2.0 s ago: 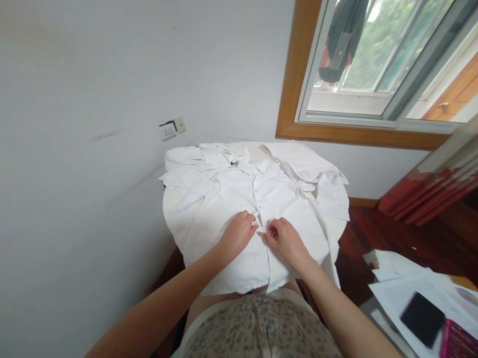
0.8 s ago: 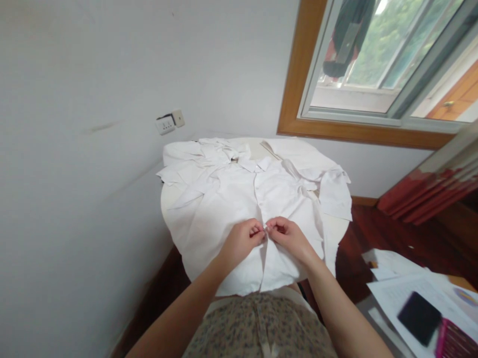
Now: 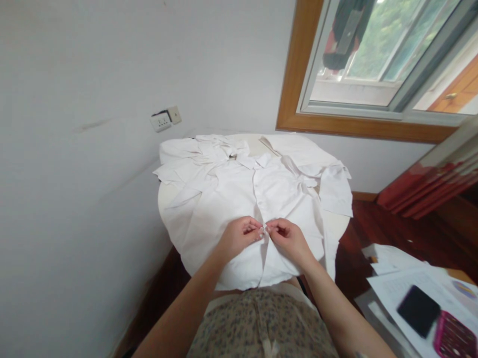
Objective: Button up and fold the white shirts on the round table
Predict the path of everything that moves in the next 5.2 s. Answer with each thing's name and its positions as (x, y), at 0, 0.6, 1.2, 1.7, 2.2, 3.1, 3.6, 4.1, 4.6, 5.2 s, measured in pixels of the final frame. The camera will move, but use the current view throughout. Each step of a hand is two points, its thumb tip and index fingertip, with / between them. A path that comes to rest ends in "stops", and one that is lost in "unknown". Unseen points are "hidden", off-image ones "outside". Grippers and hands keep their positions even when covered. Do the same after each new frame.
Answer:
left hand: (265, 233)/(262, 230) (265, 234)/(264, 231) (263, 231)/(262, 230) (263, 231)/(261, 230) (261, 232)/(262, 230) (263, 227)/(261, 231) (261, 227)/(260, 224) (250, 222)/(254, 213) (237, 229)/(239, 212) (211, 233)/(216, 217)
right hand: (269, 230)/(265, 229) (272, 226)/(269, 226) (269, 233)/(265, 232) (268, 234)/(264, 232) (265, 232)/(262, 233) (264, 233)/(264, 235) (263, 227)/(263, 235) (269, 217)/(269, 227) (292, 226)/(294, 207) (312, 227)/(310, 210)

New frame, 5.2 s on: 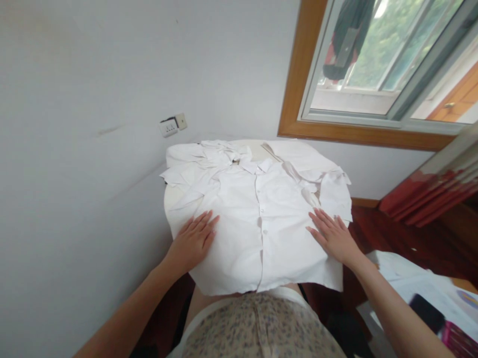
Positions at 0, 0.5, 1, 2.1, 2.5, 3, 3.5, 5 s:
left hand: (215, 233)/(219, 219) (234, 258)/(241, 237) (239, 271)/(245, 251) (238, 231)/(242, 213) (227, 225)/(223, 212) (238, 196)/(237, 186) (250, 185)/(251, 178) (188, 176)/(191, 176)
right hand: (312, 230)/(310, 214) (298, 251)/(294, 231) (297, 247)/(293, 228) (281, 221)/(282, 205) (299, 220)/(300, 206) (275, 191)/(279, 182) (266, 184)/(267, 177) (261, 184)/(263, 177)

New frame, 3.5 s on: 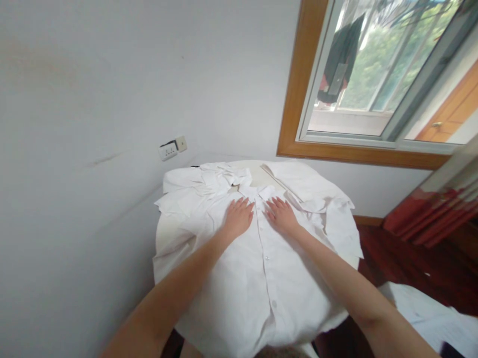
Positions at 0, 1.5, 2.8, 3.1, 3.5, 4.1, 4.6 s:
left hand: (251, 214)/(253, 206) (185, 211)/(189, 210) (169, 239)/(177, 236) (188, 218)/(189, 212) (248, 260)/(255, 243) (232, 246)/(226, 222) (228, 241)/(227, 226)
right hand: (269, 213)/(269, 204) (263, 211)/(264, 203) (235, 221)/(231, 220) (240, 209)/(237, 209) (258, 218)/(251, 219) (247, 251)/(242, 250) (283, 246)/(283, 250)

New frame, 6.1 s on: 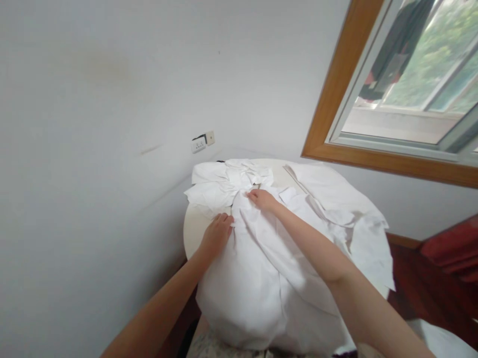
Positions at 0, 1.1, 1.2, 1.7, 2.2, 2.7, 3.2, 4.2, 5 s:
left hand: (230, 226)/(234, 224) (216, 226)/(220, 224) (215, 225)/(218, 224) (225, 224)/(224, 218) (224, 226)/(229, 222) (225, 231)/(233, 226) (227, 231)/(235, 228) (228, 230)/(235, 228) (230, 225)/(236, 223)
right hand: (248, 194)/(250, 199) (241, 189)/(244, 195) (240, 186)/(242, 191) (244, 188)/(250, 198) (252, 200)/(254, 200) (239, 190)/(247, 196) unknown

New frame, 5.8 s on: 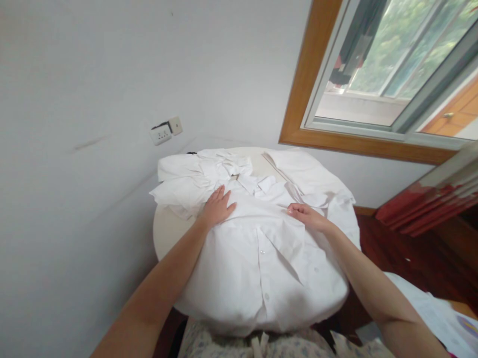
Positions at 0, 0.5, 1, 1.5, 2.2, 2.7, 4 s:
right hand: (289, 212)/(293, 218) (305, 238)/(302, 238) (305, 236)/(309, 235) (315, 238)/(316, 242) (345, 254)/(337, 240) (255, 228)/(243, 226) (265, 236)/(264, 218)

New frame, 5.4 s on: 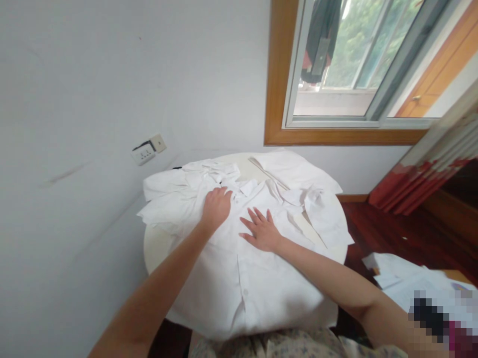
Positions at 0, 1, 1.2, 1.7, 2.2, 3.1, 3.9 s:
left hand: (226, 201)/(231, 195) (244, 215)/(244, 204) (244, 215)/(243, 204) (244, 215)/(243, 204) (239, 216)/(242, 216) (227, 240)/(222, 250) (190, 273)/(186, 275)
right hand: (241, 236)/(241, 220) (302, 214)/(303, 209) (314, 225)/(320, 221) (324, 219)/(321, 220) (262, 225)/(264, 232) (279, 182)/(279, 181) (286, 181)/(280, 181)

